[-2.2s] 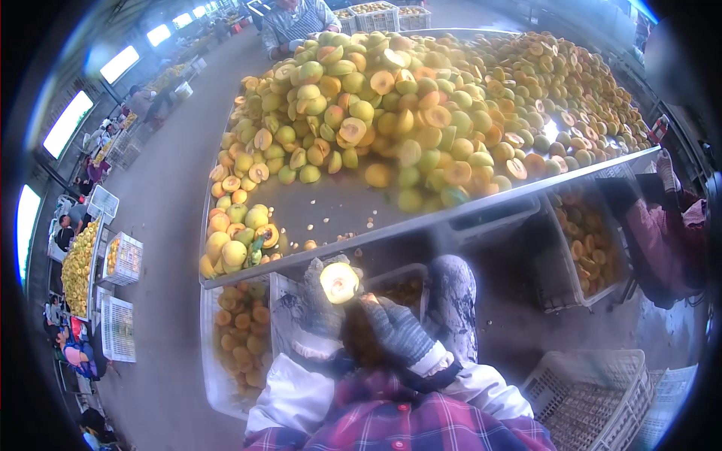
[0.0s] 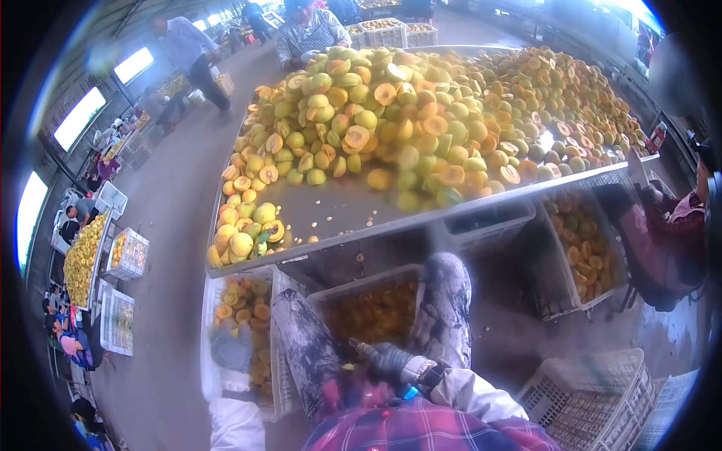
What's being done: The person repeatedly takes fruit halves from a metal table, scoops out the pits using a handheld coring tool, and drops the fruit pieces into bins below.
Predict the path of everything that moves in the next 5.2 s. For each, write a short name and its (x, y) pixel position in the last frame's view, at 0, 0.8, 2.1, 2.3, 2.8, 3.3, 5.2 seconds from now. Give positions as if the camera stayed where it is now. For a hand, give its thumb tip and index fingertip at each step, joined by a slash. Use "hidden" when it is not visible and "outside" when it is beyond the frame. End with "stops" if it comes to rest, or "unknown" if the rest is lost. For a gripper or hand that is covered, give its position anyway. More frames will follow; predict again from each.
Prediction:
metal coring tool: (359, 345) (371, 318) (369, 299) (374, 291) (379, 292) hidden (356, 333)
yellow-orange peach half: (379, 178) (353, 182) (364, 293) (375, 279) (374, 287) (381, 297) hidden
left hand: (236, 322)/(230, 318) (341, 158)/(358, 167) (361, 273)/(352, 271) (390, 271)/(379, 257) (385, 277)/(388, 269) (344, 289)/(358, 279) (260, 267)/(250, 257)
right hand: (359, 350)/(354, 357) (370, 312)/(360, 317) (365, 323)/(368, 296) (380, 296)/(369, 298) (377, 308)/(370, 304) (378, 316)/(376, 296) (350, 328)/(352, 342)

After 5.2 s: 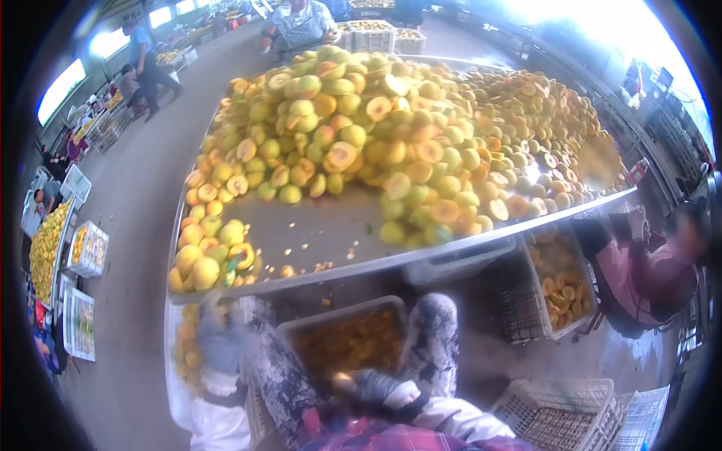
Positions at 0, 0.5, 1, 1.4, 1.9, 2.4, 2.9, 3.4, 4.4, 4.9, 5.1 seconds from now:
metal coring tool: (342, 380) (355, 358) (367, 357) (333, 336) (338, 345) (360, 364) (351, 372) (344, 382) (361, 367) (386, 342) (376, 319)
yellow-green peach half: (393, 232) (369, 252) (334, 282) (315, 344) (334, 340) (349, 350) (356, 357) hidden hidden hidden hidden
yellow-green peach half: (391, 209) (391, 209) (391, 209) (391, 209) (391, 209) (391, 209) (391, 209) (391, 209) (381, 220) (373, 229) (363, 304)
left hand: (231, 306)/(219, 295) (399, 238)/(395, 224) (326, 258)/(346, 255) (286, 324)/(314, 313) (314, 323)/(321, 322) (327, 317)/(348, 334) (345, 322)/(370, 340) (346, 393)/(338, 366) (387, 215)/(367, 199) (383, 229)/(377, 217) (371, 290)/(370, 271)
right hand: (336, 377)/(337, 388) (381, 339)/(366, 336) (368, 369)/(357, 357) (339, 350)/(333, 339) (341, 361)/(342, 349) (361, 380)/(351, 378) (359, 386)/(338, 381) (351, 401)/(341, 389) (363, 368)/(357, 359) (384, 345)/(373, 339) (374, 331)/(365, 314)

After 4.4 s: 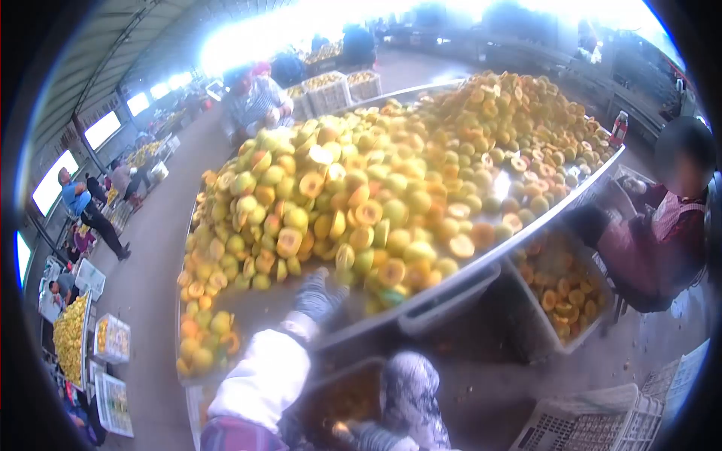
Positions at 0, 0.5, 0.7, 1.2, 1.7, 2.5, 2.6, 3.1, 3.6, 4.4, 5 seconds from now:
metal coring tool: (341, 428) (354, 406) (327, 391) (323, 421) (315, 416) (327, 422) (328, 423) (333, 436) (333, 428) (323, 414) (314, 406)
yellow-green peach half: (323, 298) (306, 314) (296, 384) (286, 417) (304, 415) (327, 409) (327, 413) (255, 437) hidden hidden hidden
orange-blushed peach half: hidden (330, 322) (330, 322) (330, 322) (330, 322) (330, 322) (330, 322) (330, 322) (330, 322) (287, 385) (299, 405)
left hand: (340, 286)/(322, 274) (315, 313)/(314, 300) (302, 372)/(301, 355) (261, 396)/(288, 395) (286, 401)/(304, 400) (313, 391)/(328, 389) (313, 396)/(329, 393) (235, 417)/(252, 418) (327, 323)/(315, 304) (264, 367)/(289, 366) (273, 392)/(289, 390)
right hand: (341, 429)/(338, 421) (352, 409)/(343, 404) (325, 402)/(318, 387) (328, 432)/(319, 421) (317, 437)/(314, 416) (327, 430)/(320, 435) (331, 431)/(317, 429) (326, 444)/(328, 450) (332, 428)/(331, 430) (327, 425)/(318, 413) (319, 427)/(313, 414)

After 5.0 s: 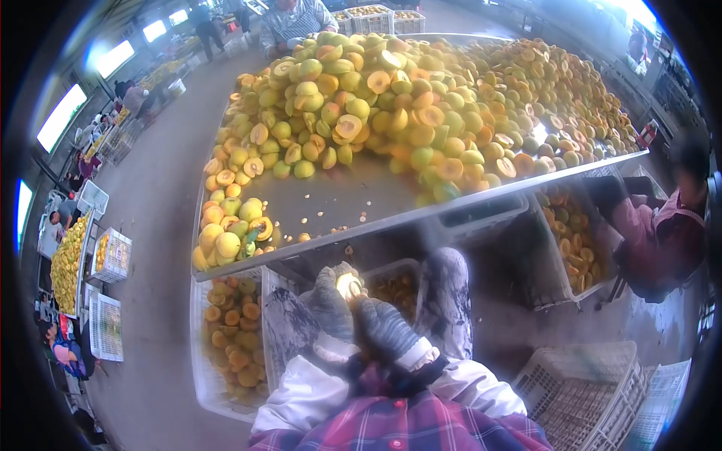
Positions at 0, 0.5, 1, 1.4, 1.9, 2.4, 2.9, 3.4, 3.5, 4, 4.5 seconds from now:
metal coring tool: (358, 293) (366, 295) (371, 311) (368, 310) (379, 318) (369, 336) (372, 314) (368, 320) (368, 321) (354, 286) (346, 287)
orange-blushed peach half: (350, 286) (363, 288) (371, 302) (371, 298) (381, 306) (267, 323) hidden hidden hidden hidden hidden
yellow peach half: hidden hidden hidden hidden hidden hidden hidden (348, 148) (326, 172) (321, 267) (338, 280)
left hand: (326, 267)/(342, 267) (343, 274)/(349, 271) (371, 285)/(381, 287) (370, 268)/(376, 286) (386, 286)/(386, 286) (256, 300)/(260, 298) (349, 165)/(330, 151) (343, 151)/(332, 149) (324, 169)/(323, 165) (297, 249)/(318, 245) (338, 274)/(328, 270)
right hand: (360, 319)/(355, 304) (362, 329)/(362, 304) (374, 319)/(362, 329) (367, 328)/(353, 325) (385, 332)/(375, 336) (359, 340)/(354, 352) (372, 304)/(359, 311) (375, 301)/(364, 297) (372, 310)/(362, 305) (354, 300)/(348, 287) (354, 304)/(348, 293)

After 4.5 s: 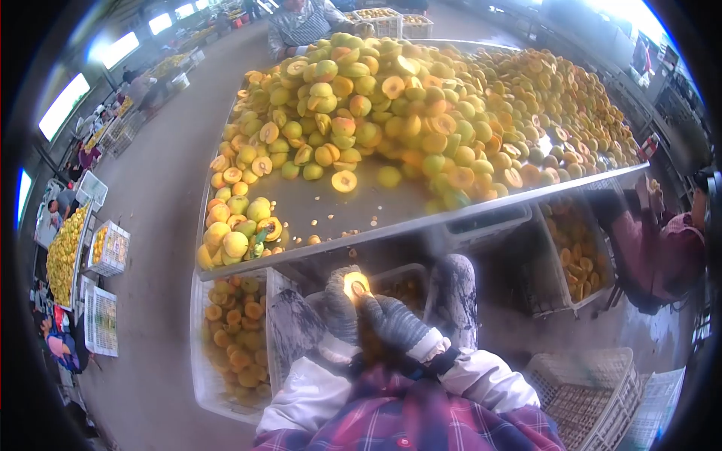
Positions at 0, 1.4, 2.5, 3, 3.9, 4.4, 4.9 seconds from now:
metal coring tool: (360, 291) (381, 326) (380, 287) (364, 296) (390, 322) (384, 320) (385, 296)
yellow peach half: (344, 180) (344, 180) (349, 246) (353, 287) hidden hidden hidden
yellow-green peach half: (388, 176) (388, 176) (388, 176) (388, 176) (388, 176) (391, 175) (348, 228)
left hand: (356, 279)/(345, 275) (296, 309)/(295, 312) (328, 228)/(350, 231) (336, 275)/(336, 270) (304, 303)/(302, 309) (389, 176)/(378, 155) (361, 213)/(360, 204)
right hand: (368, 308)/(361, 297) (383, 327)/(366, 332) (386, 296)/(374, 287) (368, 316)/(360, 297) (381, 342)/(378, 332) (373, 330)/(371, 324) (377, 308)/(374, 300)

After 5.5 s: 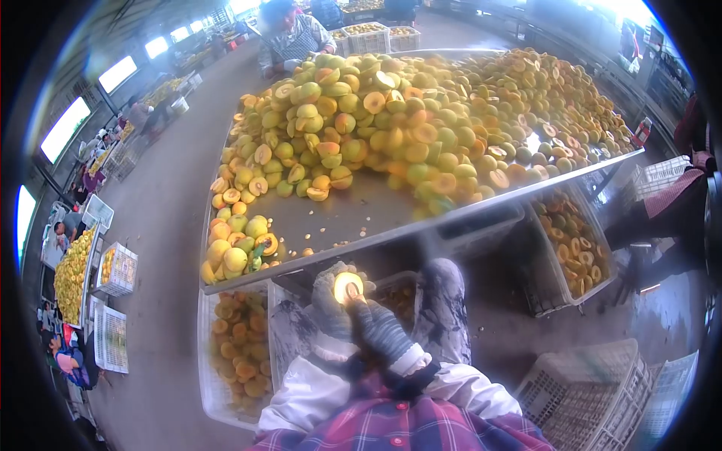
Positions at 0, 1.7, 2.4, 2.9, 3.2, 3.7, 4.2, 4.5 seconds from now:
metal coring tool: (353, 293) (357, 346) (363, 319) (359, 330) (356, 309) (369, 323) (367, 315) (359, 321)
yellow-orange peach half: (317, 193) (317, 193) (322, 204) (332, 298) (351, 305) (370, 311) (359, 306) (356, 309)
left hand: (347, 275)/(338, 265) (243, 317)/(239, 313) (329, 199)/(326, 195) (302, 278)/(333, 279) (340, 300)/(328, 300) (362, 281)/(367, 282) (337, 275)/(362, 294) (335, 272)/(364, 297)
right hand: (351, 316)/(352, 295) (354, 351)/(358, 354) (364, 328)/(357, 333) (364, 341)/(350, 336) (363, 330)/(359, 316) (371, 326)/(364, 335) (365, 330)/(347, 330) (359, 333)/(352, 336)

